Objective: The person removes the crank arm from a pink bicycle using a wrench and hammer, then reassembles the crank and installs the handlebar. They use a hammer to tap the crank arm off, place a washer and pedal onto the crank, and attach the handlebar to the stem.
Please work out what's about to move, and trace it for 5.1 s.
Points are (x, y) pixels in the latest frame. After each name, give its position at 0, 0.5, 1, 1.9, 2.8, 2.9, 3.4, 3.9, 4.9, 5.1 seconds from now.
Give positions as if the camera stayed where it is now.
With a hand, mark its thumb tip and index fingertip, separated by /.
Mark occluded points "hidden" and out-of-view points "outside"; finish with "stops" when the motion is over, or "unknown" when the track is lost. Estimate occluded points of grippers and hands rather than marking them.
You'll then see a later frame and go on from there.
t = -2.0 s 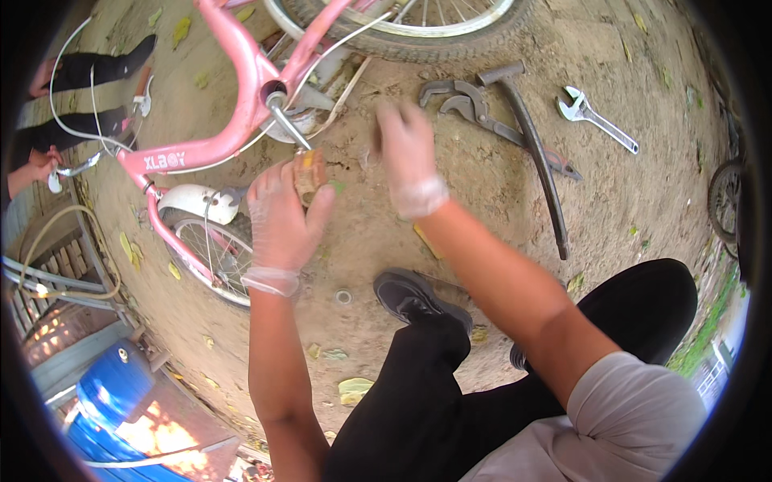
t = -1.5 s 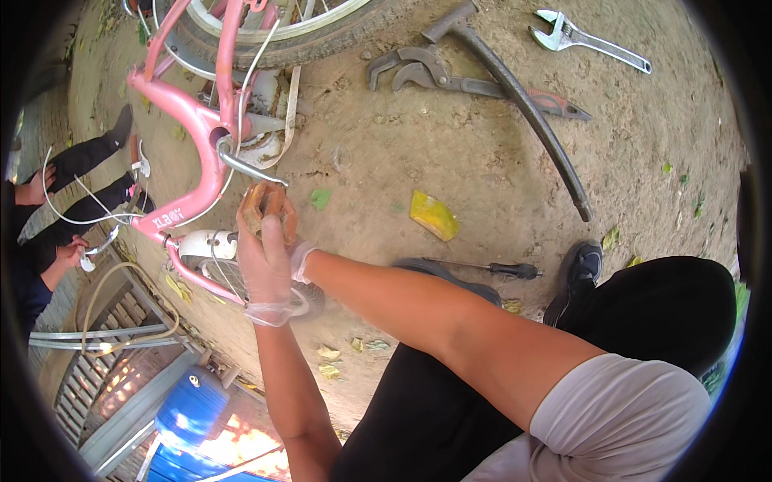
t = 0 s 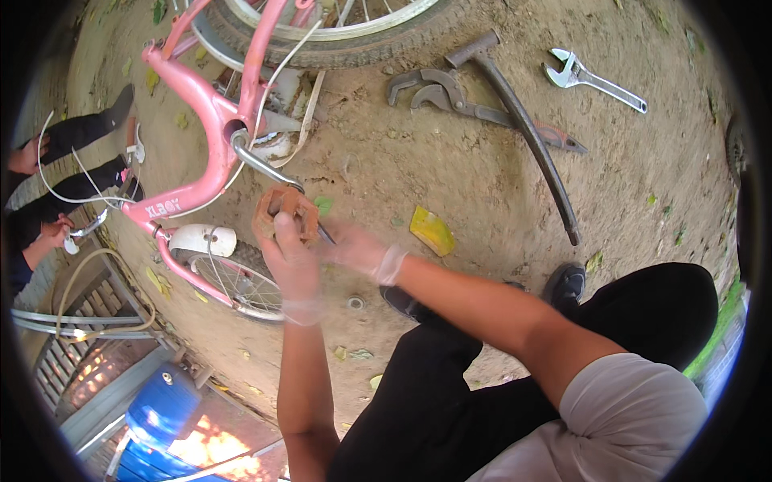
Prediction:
orange-brown pedal: (286, 216) (285, 204) (283, 213) (284, 200) (300, 208) stops
small dark open-ended spanner: (324, 233) (285, 154) (282, 148) (276, 136) (367, 354) (369, 368) (352, 293) (374, 347) (403, 355) (412, 357)
metal-handled hammer: (527, 127) (527, 127) (527, 127) (527, 127) (526, 123) (528, 121) (619, 196) hidden hidden hidden
rusty pipe wrench: (480, 111) (480, 111) (480, 111) hidden (473, 88) (472, 85) (592, 199) (594, 208) hidden hidden
silver adjustable wrench: (594, 81) (594, 81) (594, 81) (594, 81) (594, 81) (594, 81) (594, 81) (587, 69) (608, 147) (589, 246)
metal ring washer: (356, 302) (356, 302) (356, 302) (356, 302) (356, 302) (356, 302) (353, 295) (375, 348) (395, 359) (395, 359)
left hand: (281, 210)/(280, 193) (309, 210)/(267, 187) (292, 206)/(288, 187) (297, 208)/(271, 184) (352, 337)/(361, 328) (365, 353)/(369, 346) (370, 288)/(340, 288) (385, 339)/(369, 343) (414, 339)/(396, 337) (427, 307)/(408, 298)
right hand: (307, 238)/(306, 230) (267, 108)/(270, 106) (281, 114)/(279, 111) (251, 116)/(280, 104) (514, 118)/(522, 106) (513, 115)/(522, 98) (633, 249)/(641, 238) (595, 64)/(594, 59) (610, 157)/(616, 143) (582, 220)/(590, 207)

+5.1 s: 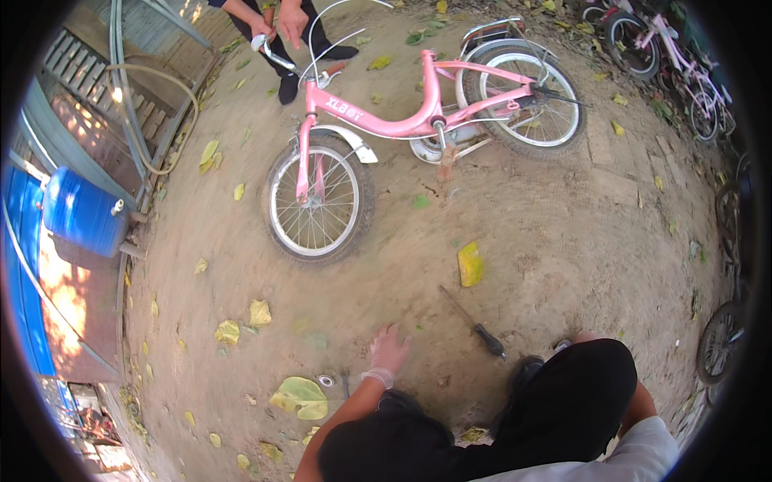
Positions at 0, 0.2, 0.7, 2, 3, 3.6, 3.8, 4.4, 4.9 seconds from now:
pink child's bicycle: (419, 120) (419, 120) (419, 120) (449, 167) (460, 155) (437, 156) (436, 156) (478, 156) (527, 152)
silver adjustable wrench: (563, 346) (593, 349) (593, 349) (593, 349) (593, 349) (593, 349) (593, 349) (593, 349) hidden
left hand: (409, 339)/(397, 325) (415, 332)/(406, 317) (299, 243)/(296, 232) (271, 106)/(255, 110) (300, 78)/(283, 80) (271, 68)/(266, 81) (271, 61)/(270, 82) (324, 64)/(313, 74) (437, 104)/(409, 67)
right hand: (559, 343)/(567, 341) (485, 348)/(494, 331) (514, 31)/(483, 36) (494, 69)/(506, 41) (594, 62)/(585, 53) (601, 191)/(606, 170) (588, 204)/(593, 193) (577, 199)/(578, 190) (639, 142)/(628, 130)

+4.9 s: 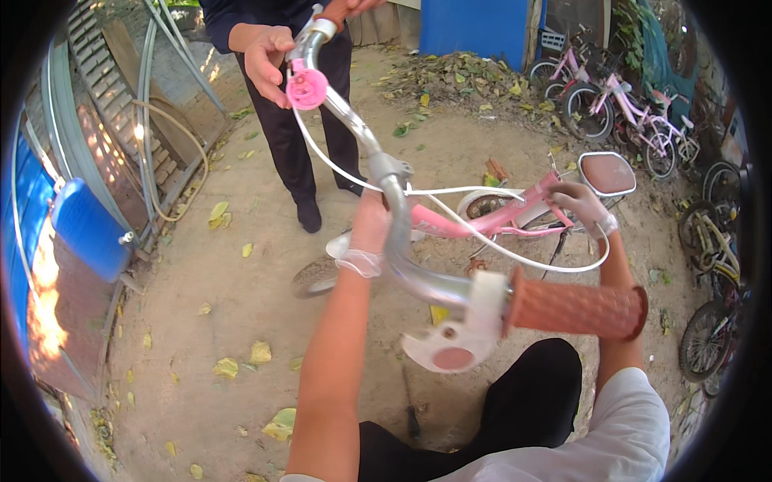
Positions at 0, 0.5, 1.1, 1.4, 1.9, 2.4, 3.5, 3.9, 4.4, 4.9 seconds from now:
pink child's bicycle: (482, 224) (489, 230) (499, 235) (498, 238) (503, 250) (464, 232) (479, 225) (471, 223) (483, 214) (481, 212)
left hand: (416, 197)/(402, 176) (422, 227)/(414, 195) (400, 242)/(401, 211) (366, 243)/(367, 236) (264, 203)/(273, 205) (380, 230)/(368, 199) (411, 219)/(411, 200) (409, 225)/(407, 206) (416, 204)/(405, 188) (421, 199)/(406, 188)
right hand: (556, 202)/(551, 196) (532, 265)/(524, 215) (419, 316)/(425, 261) (419, 303)/(424, 276) (361, 290)/(351, 266) (296, 145)/(322, 131) (446, 59)/(415, 69) (390, 86)/(390, 92) (456, 109)/(464, 114) (454, 110)/(462, 116)

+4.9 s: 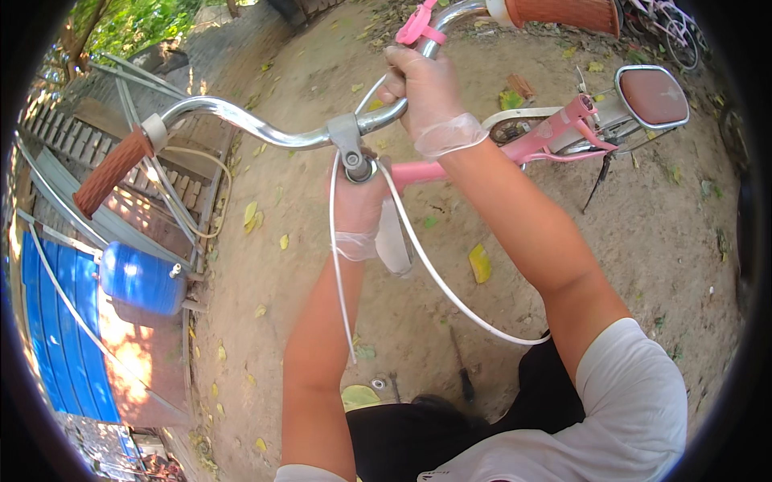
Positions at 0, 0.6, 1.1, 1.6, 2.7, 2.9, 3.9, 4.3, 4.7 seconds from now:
pink child's bicycle: (470, 163) (476, 158) (478, 163) (478, 164) (479, 168) (475, 168) (484, 166) (483, 167) (489, 165)
left hand: (395, 165)/(376, 157) (387, 171)/(370, 150) (379, 185)/(356, 162) (374, 179)/(346, 162) (381, 182)/(356, 159) (375, 184)/(347, 166) (376, 183)/(346, 165) (381, 181)/(350, 165) (377, 184)/(349, 159)
right hand: (389, 50)/(402, 53) (386, 46)/(400, 49) (378, 46)/(390, 48) (376, 46)/(385, 49) (374, 47)/(382, 50) (373, 48)/(383, 49) (372, 48)/(383, 46) (371, 47)/(382, 44) (366, 50)/(374, 50)

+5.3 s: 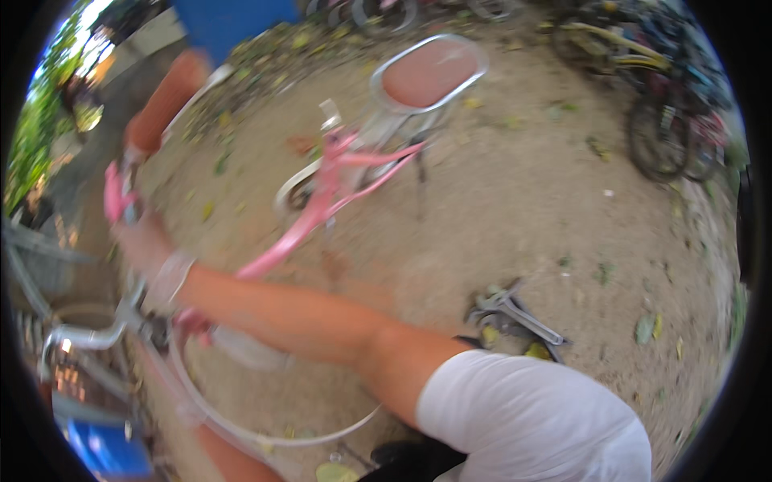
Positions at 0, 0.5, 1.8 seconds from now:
left hand: (178, 324)/(154, 315) (172, 325)/(160, 316) (189, 328)/(164, 299)
right hand: (118, 222)/(121, 198) (125, 226)/(126, 211) (133, 211)/(140, 204)

